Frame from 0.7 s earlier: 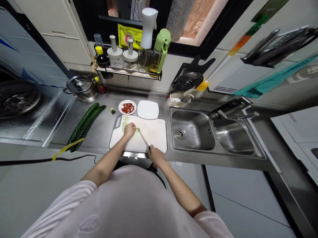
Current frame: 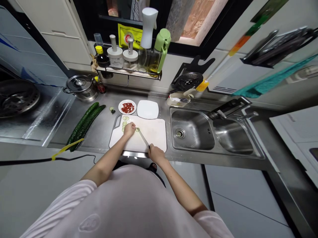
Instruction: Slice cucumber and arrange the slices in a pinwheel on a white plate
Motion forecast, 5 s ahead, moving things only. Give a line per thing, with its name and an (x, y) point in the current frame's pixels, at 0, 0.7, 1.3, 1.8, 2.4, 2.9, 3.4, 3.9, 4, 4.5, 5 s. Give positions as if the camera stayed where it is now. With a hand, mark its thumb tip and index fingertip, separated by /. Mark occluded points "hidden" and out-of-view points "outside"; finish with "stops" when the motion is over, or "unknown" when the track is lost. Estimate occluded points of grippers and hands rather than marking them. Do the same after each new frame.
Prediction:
thin cucumber slice: (137, 130) (137, 129) (137, 130) (138, 129) (138, 130) (125, 132) (124, 132) (124, 132) (124, 132) (124, 132) hidden
thin cucumber slice: hidden hidden hidden hidden hidden hidden hidden hidden hidden (126, 118) (137, 126)
left hand: (135, 128)/(135, 127) (135, 128)/(135, 127) (135, 128)/(135, 127) (136, 130)/(137, 128) (137, 130)/(136, 129) (124, 132)/(123, 132) (123, 129)/(122, 126) (126, 120)/(126, 116) (126, 120)/(127, 117) (127, 119)/(127, 118) (135, 126)/(135, 126)

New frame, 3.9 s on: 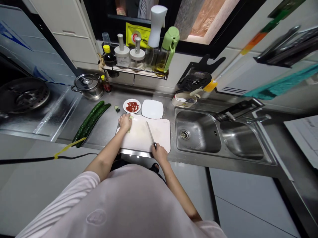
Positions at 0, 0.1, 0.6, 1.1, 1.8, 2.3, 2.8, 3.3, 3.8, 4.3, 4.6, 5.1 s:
kitchen knife with black handle: (151, 135) (151, 135) (151, 135) (151, 135) (152, 136) (149, 140) (149, 140) (149, 140) (149, 140) (149, 139) (148, 139) (151, 142)
thin cucumber slice: hidden hidden (131, 117) (141, 126) (142, 129) stops
left hand: (131, 119)/(130, 115) (131, 119)/(131, 116) (131, 118)/(131, 117) (140, 126)/(139, 125) stops

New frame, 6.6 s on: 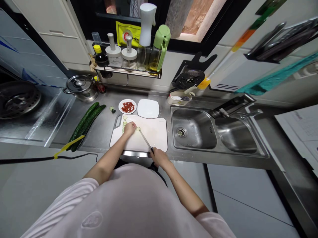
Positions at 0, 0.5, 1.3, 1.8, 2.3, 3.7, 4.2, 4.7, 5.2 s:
thin cucumber slice: (138, 129) (138, 129) (139, 128) (139, 129) (131, 134) (124, 134) (124, 134) (124, 134) hidden
thin cucumber slice: hidden hidden hidden hidden hidden hidden hidden (125, 117) (136, 124)
left hand: (136, 127)/(136, 127) (136, 127)/(136, 127) (137, 130)/(138, 127) (138, 128)/(137, 129) (131, 133)/(130, 132) (123, 123)/(122, 120) (125, 119)/(124, 117) (123, 118)/(125, 117) (134, 122)/(136, 122)

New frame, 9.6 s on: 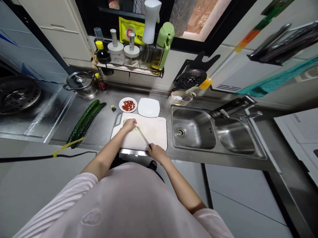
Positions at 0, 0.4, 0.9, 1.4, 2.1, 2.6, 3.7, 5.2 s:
kitchen knife with black handle: (144, 138) (145, 139) (147, 142) (149, 143) (150, 138) (149, 138) hidden (163, 133)
thin cucumber slice: (137, 128) (137, 128) (137, 128) (138, 128) (137, 128) (128, 133) (123, 134) hidden
left hand: (135, 126)/(136, 124) (135, 126)/(136, 124) (135, 126)/(136, 124) (136, 127)/(137, 127) (136, 128)/(136, 128) (127, 133)/(126, 133) (121, 135)/(121, 133) (138, 118)/(136, 116)

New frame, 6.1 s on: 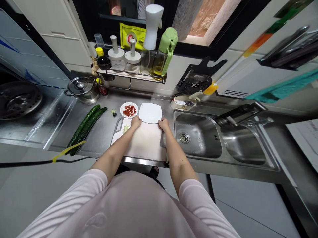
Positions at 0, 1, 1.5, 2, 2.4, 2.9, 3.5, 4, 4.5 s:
square white plate: (150, 113) (144, 132) (142, 138) stops
left hand: (141, 120)/(140, 119) (133, 142)/(132, 141) (131, 147)/(129, 147) (130, 148)/(129, 148) (131, 148)/(128, 147) (131, 148)/(128, 148) (123, 146)/(122, 145) (121, 142)/(121, 141) (123, 141)/(121, 140)

